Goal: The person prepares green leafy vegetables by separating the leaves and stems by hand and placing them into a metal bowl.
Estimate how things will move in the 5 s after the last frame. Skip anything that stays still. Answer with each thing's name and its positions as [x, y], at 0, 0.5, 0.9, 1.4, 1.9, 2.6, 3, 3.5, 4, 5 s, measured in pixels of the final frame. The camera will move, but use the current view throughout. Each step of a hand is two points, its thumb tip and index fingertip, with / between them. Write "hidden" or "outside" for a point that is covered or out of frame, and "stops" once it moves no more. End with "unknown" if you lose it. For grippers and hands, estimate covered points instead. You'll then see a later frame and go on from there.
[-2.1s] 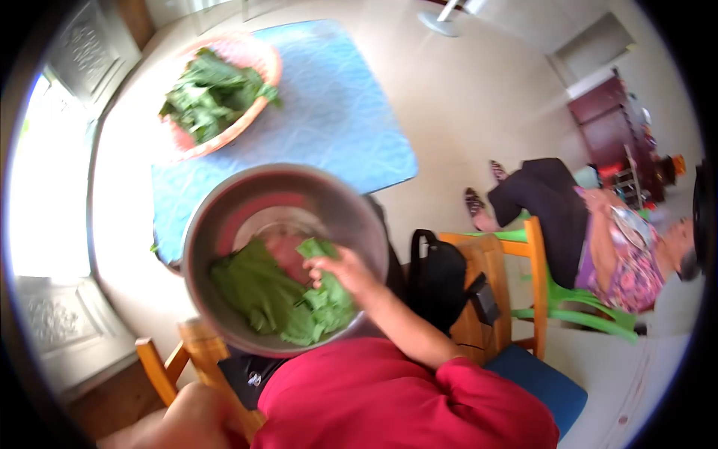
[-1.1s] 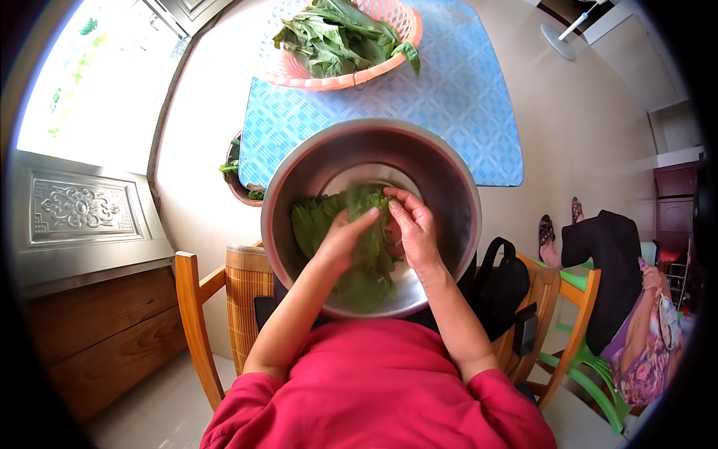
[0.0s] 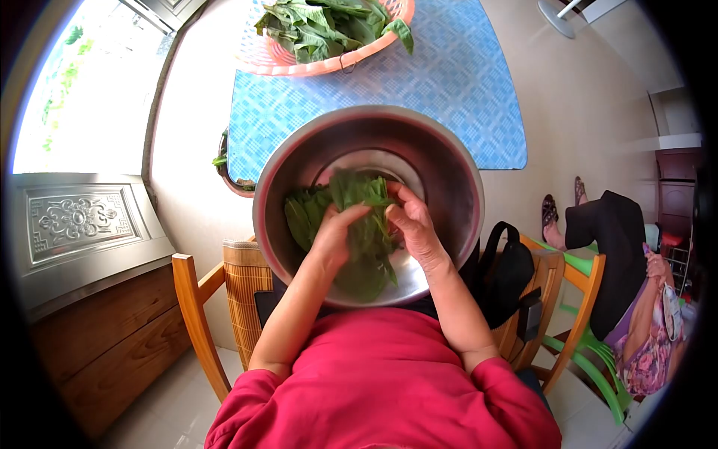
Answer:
bundle of torn green leaf strips: hidden hidden [399, 189] [398, 194] [397, 194] [399, 195] [400, 196] [412, 196] [411, 189] [407, 181]
right hand: [386, 207]/[378, 185] [390, 200]/[380, 183] [394, 195]/[383, 188] [390, 202]/[382, 185] [385, 203]/[379, 185] [384, 204]/[380, 186] [391, 200]/[381, 185] [404, 195]/[400, 181] [419, 197]/[426, 169] [382, 205]/[383, 190]

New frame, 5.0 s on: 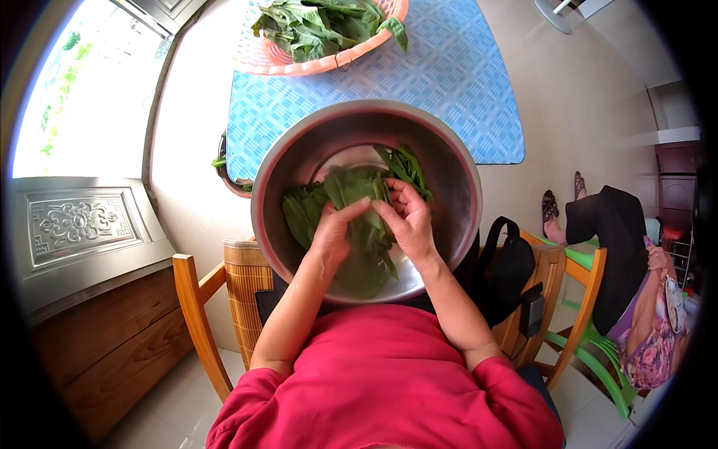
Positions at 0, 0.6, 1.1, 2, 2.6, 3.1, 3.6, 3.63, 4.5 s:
bundle of long green leaf strips: hidden hidden hidden [388, 202] [386, 213] [412, 206] [408, 194] [420, 198] [420, 198]
left hand: [366, 200]/[365, 187] [362, 200]/[362, 186] [362, 201]/[362, 188] [359, 201]/[361, 189] [361, 201]/[361, 188] [364, 201]/[367, 185] [365, 200]/[372, 185] [365, 199]/[372, 186] [377, 210]/[378, 186]
right hand: [380, 200]/[380, 186] [383, 198]/[380, 187] [373, 208]/[375, 195] [380, 203]/[379, 183] [392, 203]/[384, 187] [412, 187]/[413, 170] [405, 193]/[411, 174] [404, 194]/[409, 177] [391, 194]/[387, 191]

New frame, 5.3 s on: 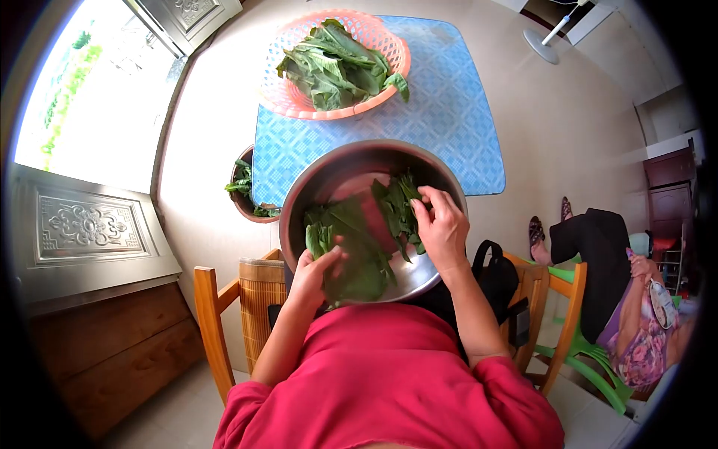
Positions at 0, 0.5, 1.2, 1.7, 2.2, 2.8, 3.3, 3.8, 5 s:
bunch of broad green leaves: [322, 248] [278, 279] [271, 277] [269, 267] [336, 223] [349, 233] stops
left hand: [336, 249]/[338, 239] [292, 278]/[291, 271] [289, 275]/[287, 265] [290, 264]/[286, 251] [350, 222]/[350, 212] [382, 226]/[367, 201] [376, 205]/[381, 200] [377, 207]/[378, 197] [277, 230]/[280, 224]
right hand: [420, 204]/[428, 188] [452, 251]/[467, 232] [459, 240]/[477, 217] [423, 218]/[425, 207] [402, 212]/[405, 211] [396, 217]/[399, 212] [414, 203]/[411, 195] [408, 213]/[407, 208] [399, 233]/[390, 231]

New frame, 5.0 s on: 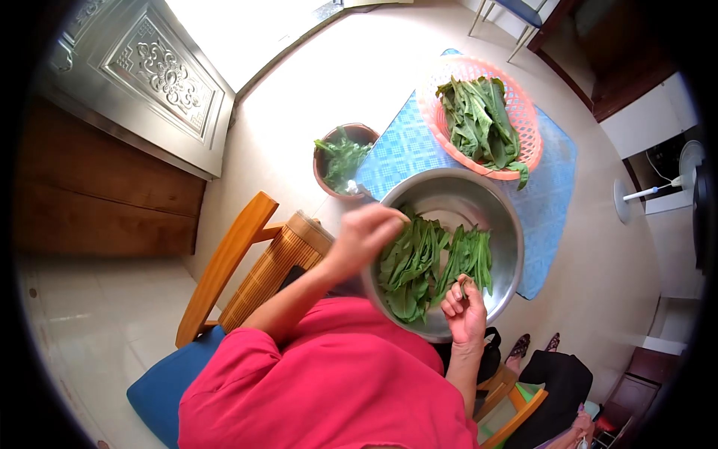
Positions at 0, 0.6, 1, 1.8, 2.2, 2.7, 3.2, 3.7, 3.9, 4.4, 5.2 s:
bunch of broad green leaves: [418, 256] [418, 256] [418, 256] [429, 261] [439, 250] [438, 251] [433, 254] [435, 267] [434, 266] [441, 259] [437, 260]
left hand: [395, 224]/[399, 221] [362, 156]/[364, 152] [425, 225]/[427, 221] [434, 235]/[432, 231] [459, 221]/[456, 219] [455, 225]/[460, 222] [449, 230]/[450, 231] [456, 234]/[456, 235] [457, 238]/[456, 238] [457, 240]/[459, 235] [455, 235]/[454, 233]
right hand: [467, 284]/[462, 279] [497, 276]/[496, 264] [463, 264]/[464, 260] [447, 264]/[452, 262] [455, 253]/[461, 255] [458, 249]/[458, 249] [454, 251]/[455, 249] [452, 252]/[459, 255] stops

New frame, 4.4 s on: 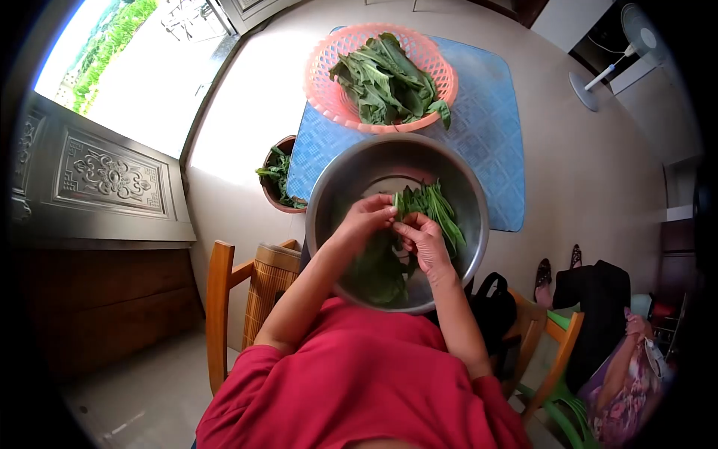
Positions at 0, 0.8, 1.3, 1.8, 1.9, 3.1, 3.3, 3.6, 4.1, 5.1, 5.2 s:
bunch of broad green leaves: [387, 233] [384, 236] [370, 230] [374, 229] [378, 229] [383, 228] [381, 227] [375, 224] [378, 226] [385, 223] [384, 223]
left hand: [394, 208]/[398, 202] [390, 205]/[389, 202] [364, 185]/[370, 185] [376, 193]/[376, 198] [381, 198]/[382, 200] [390, 205]/[391, 199] [390, 207]/[390, 196] [385, 203]/[387, 187] [380, 200]/[382, 189] [379, 185]/[399, 191] [387, 193]/[399, 194]
right hand: [398, 224]/[403, 223] [395, 226]/[402, 223] [421, 215]/[426, 204] [414, 226]/[421, 225] [414, 222]/[418, 224] [400, 221]/[399, 222] [406, 217]/[408, 217] [417, 213]/[418, 213] [399, 223]/[401, 222] stops

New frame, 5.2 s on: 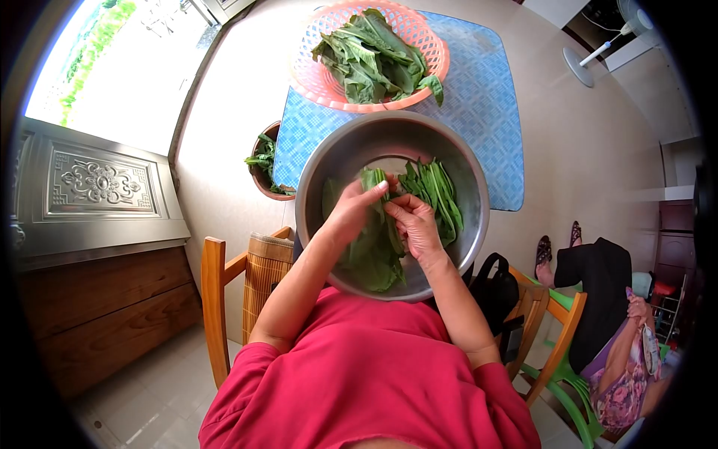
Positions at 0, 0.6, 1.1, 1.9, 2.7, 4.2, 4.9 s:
bunch of broad green leaves: [376, 209] [352, 207] [364, 211] [372, 211] [375, 208] [365, 209] [369, 207]
left hand: [377, 177]/[391, 177] [345, 164]/[356, 164] [376, 183]/[373, 183] [381, 189]/[379, 186] [381, 181]/[386, 185] [359, 175]/[365, 178] [374, 180]/[379, 176]
right hand: [387, 205]/[392, 206] [401, 198]/[400, 205] [383, 210]/[384, 210] [393, 199]/[391, 204] [393, 199]/[392, 204] [392, 215]/[401, 217] [393, 206]/[402, 206]

